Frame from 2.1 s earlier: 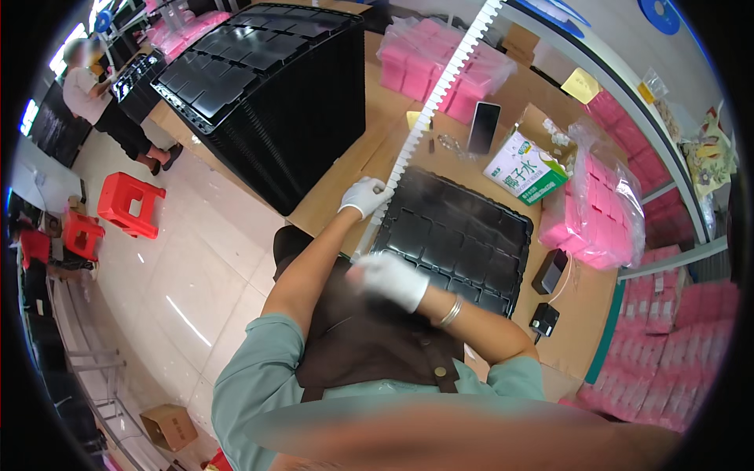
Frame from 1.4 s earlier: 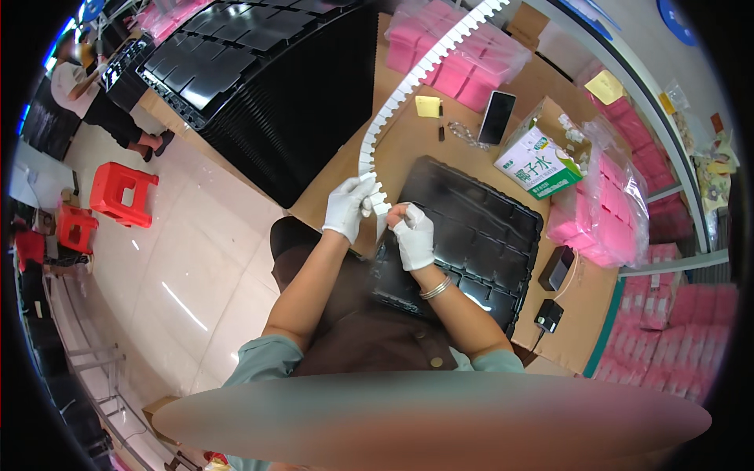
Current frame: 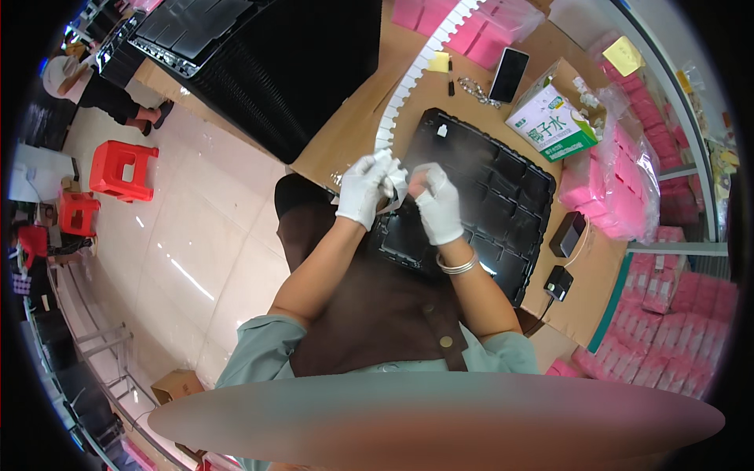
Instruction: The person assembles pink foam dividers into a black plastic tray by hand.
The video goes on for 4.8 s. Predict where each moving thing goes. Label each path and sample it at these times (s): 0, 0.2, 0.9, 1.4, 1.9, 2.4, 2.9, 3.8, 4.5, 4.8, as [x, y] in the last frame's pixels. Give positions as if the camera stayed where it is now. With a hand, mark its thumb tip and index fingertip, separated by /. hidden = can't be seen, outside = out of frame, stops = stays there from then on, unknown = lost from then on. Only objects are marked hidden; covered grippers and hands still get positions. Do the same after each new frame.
white adhesive tab strip: [405, 85] [375, 80] [426, 79] [410, 69] [435, 75] [438, 94] [430, 83] [418, 73] [413, 63] [411, 68]
left hand: [387, 160]/[392, 162] [359, 149]/[363, 148] [402, 168]/[403, 169] [405, 154]/[409, 156] [429, 169]/[426, 176] [424, 173]/[427, 176] [402, 159]/[410, 160] [390, 154]/[397, 158] [388, 158]/[394, 160] [385, 159]/[390, 162]
right hand: [410, 189]/[412, 185] [409, 225]/[410, 224] [416, 193]/[417, 192] [546, 189]/[545, 189] [496, 177]/[505, 167] [443, 204]/[448, 201] [512, 281]/[512, 279] [544, 192]/[545, 190] stops

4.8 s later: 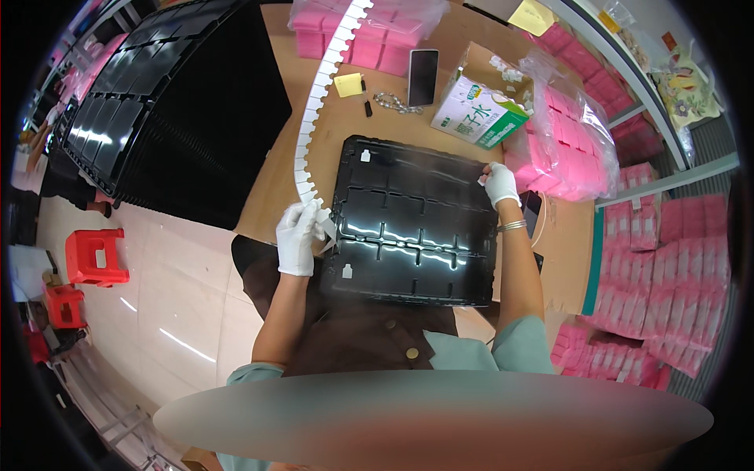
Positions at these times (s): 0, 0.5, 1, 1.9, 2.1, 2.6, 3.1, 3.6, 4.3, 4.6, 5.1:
white adhesive tab strip: [313, 106] [313, 112] [314, 115] [314, 120] [322, 121] [318, 118] [328, 102] [324, 115] [352, 99] stops
left hand: [312, 203]/[319, 204] [309, 209]/[316, 210] [312, 209]/[319, 209] [316, 212]/[321, 216] [324, 212]/[329, 216] [323, 211]/[327, 212] [310, 217]/[313, 219] [303, 216]/[306, 217] [299, 226]/[292, 217] [300, 227]/[296, 217] [290, 228]/[288, 218]
right hand: [491, 178]/[487, 176] [489, 176]/[486, 178] [489, 177]/[489, 177] [485, 178]/[490, 177] [485, 175]/[490, 175] [482, 166]/[483, 169] [376, 152]/[375, 151] [383, 171]/[379, 174] [361, 264]/[358, 263] [359, 262]/[357, 262] [521, 79]/[520, 76]

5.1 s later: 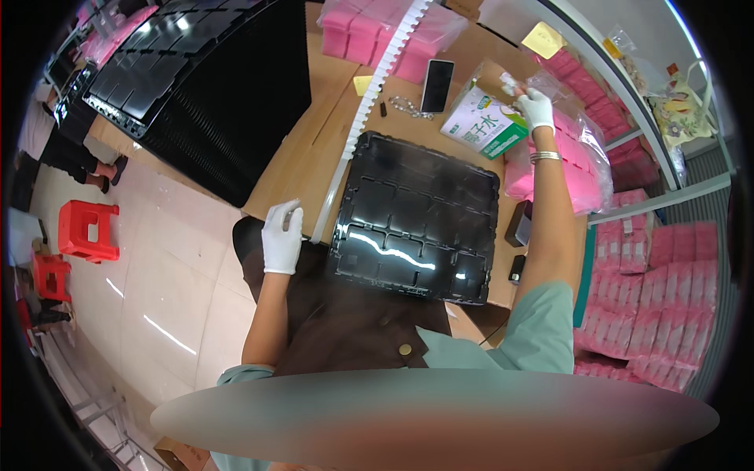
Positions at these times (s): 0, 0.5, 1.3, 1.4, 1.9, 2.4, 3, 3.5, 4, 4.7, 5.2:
pink foam divider sheet: hidden [566, 149] [455, 206] [443, 213] [419, 210] [420, 214] stops
left hand: [298, 212]/[297, 203] [284, 208]/[284, 200] [397, 207]/[402, 207] [381, 207]/[388, 212] [377, 250]/[353, 216] [353, 240]/[333, 208] [347, 245]/[336, 223] [409, 204]/[401, 174] [392, 179]/[386, 152] [382, 178]/[373, 158] [334, 275]/[343, 268]
right hand: [521, 92]/[520, 90] [548, 169]/[549, 165] [413, 255]/[413, 246] [441, 245]/[446, 238] [480, 246]/[490, 246] [474, 278]/[470, 280] [479, 274]/[475, 281] [459, 218]/[478, 198] [448, 199]/[472, 176] [457, 206]/[478, 186] [466, 290]/[466, 282]

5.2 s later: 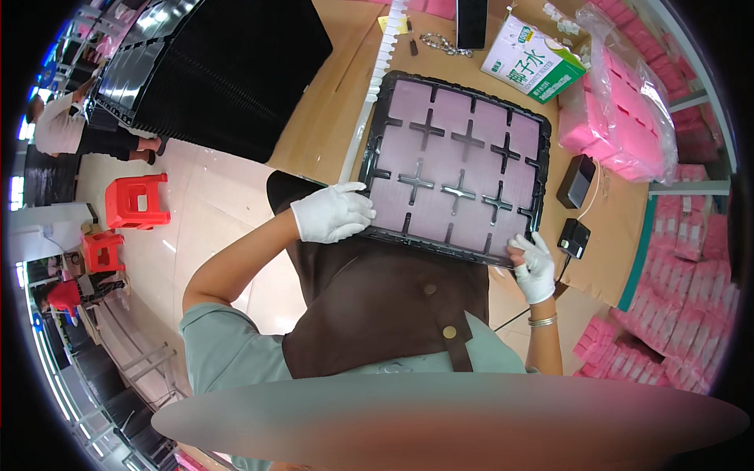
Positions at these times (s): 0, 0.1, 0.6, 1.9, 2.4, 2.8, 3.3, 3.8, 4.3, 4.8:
white adhesive tab strip: [379, 71] [379, 71] [379, 71] [379, 71] [379, 71] [379, 71] outside [272, 14] [231, 41] outside
black plastic tray: [457, 165] [457, 165] [455, 167] [150, 21] [147, 36] [137, 30] stops
left hand: [360, 227]/[372, 220] [366, 232]/[374, 227] [376, 216]/[349, 176] [168, 66]/[165, 58] [162, 67]/[163, 48] [354, 79]/[343, 66] [304, 146]/[305, 154] [210, 239]/[215, 246] [164, 287]/[170, 290] [313, 116]/[325, 118]
right hand: [507, 257]/[509, 247] [511, 255]/[511, 247] [516, 247]/[535, 237] [471, 214]/[470, 210] [468, 203]/[467, 198] [437, 196]/[435, 193] [568, 29]/[567, 30] unknown

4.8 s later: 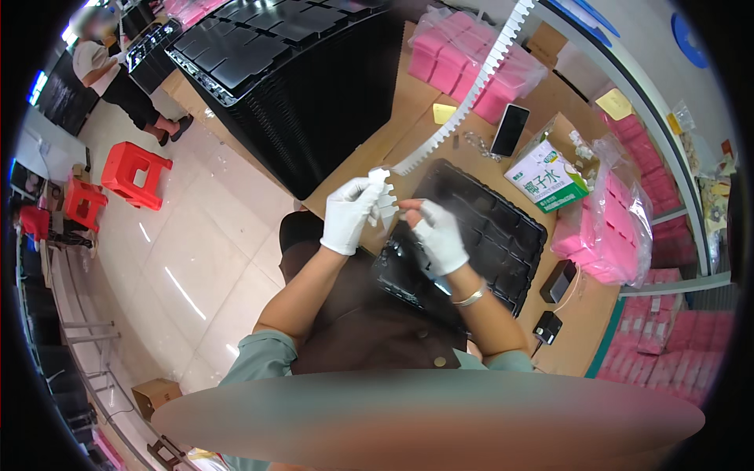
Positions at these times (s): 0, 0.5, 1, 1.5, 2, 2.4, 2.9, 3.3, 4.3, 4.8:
white adhesive tab strip: [464, 108] [434, 103] [416, 113] [421, 122] [405, 143] [379, 149] [435, 146] [414, 141] [420, 159] [426, 167]
left hand: [377, 184]/[383, 188] [380, 203]/[386, 202] [353, 209]/[360, 213] [368, 219]/[372, 221] [377, 226]/[383, 224] [354, 221]/[360, 222] [385, 228]/[394, 228] [370, 218]/[376, 213] [400, 238]/[405, 243] [399, 244]/[402, 245]
right hand: [406, 215]/[403, 209] [404, 236]/[405, 232] [447, 181]/[449, 178] [394, 223]/[396, 221] [395, 251]/[397, 248] [404, 271]/[403, 266] [397, 252]/[399, 250] [510, 238]/[509, 236] [413, 259]/[415, 256] [505, 320]/[503, 320]

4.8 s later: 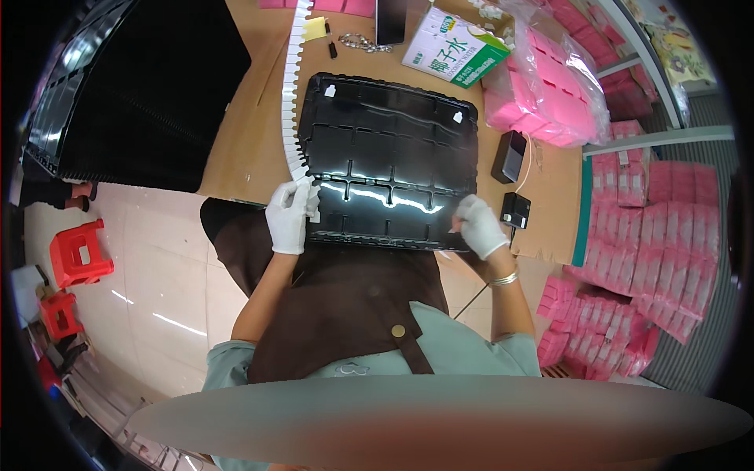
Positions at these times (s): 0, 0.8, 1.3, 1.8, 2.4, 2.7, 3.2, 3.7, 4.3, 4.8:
white adhesive tab strip: [290, 88] [294, 86] [294, 80] [294, 58] [295, 57] [296, 60] [274, 63] [261, 61] [269, 84] [279, 83]
left hand: [305, 184]/[311, 182] [293, 188]/[300, 186] [294, 187]/[302, 186] [299, 191]/[307, 191] [304, 193]/[310, 193] [304, 192]/[311, 192] [272, 204]/[279, 203] [268, 181]/[274, 179] [270, 177]/[275, 175] [253, 196]/[238, 183]
right hand: [464, 219]/[462, 220] [460, 225]/[460, 222] [474, 174]/[472, 173] [463, 119]/[462, 119] [464, 119]/[464, 118] [474, 114]/[471, 115] [351, 88]/[348, 86] [349, 86]/[346, 87] [337, 210]/[332, 210] [405, 110]/[400, 113]

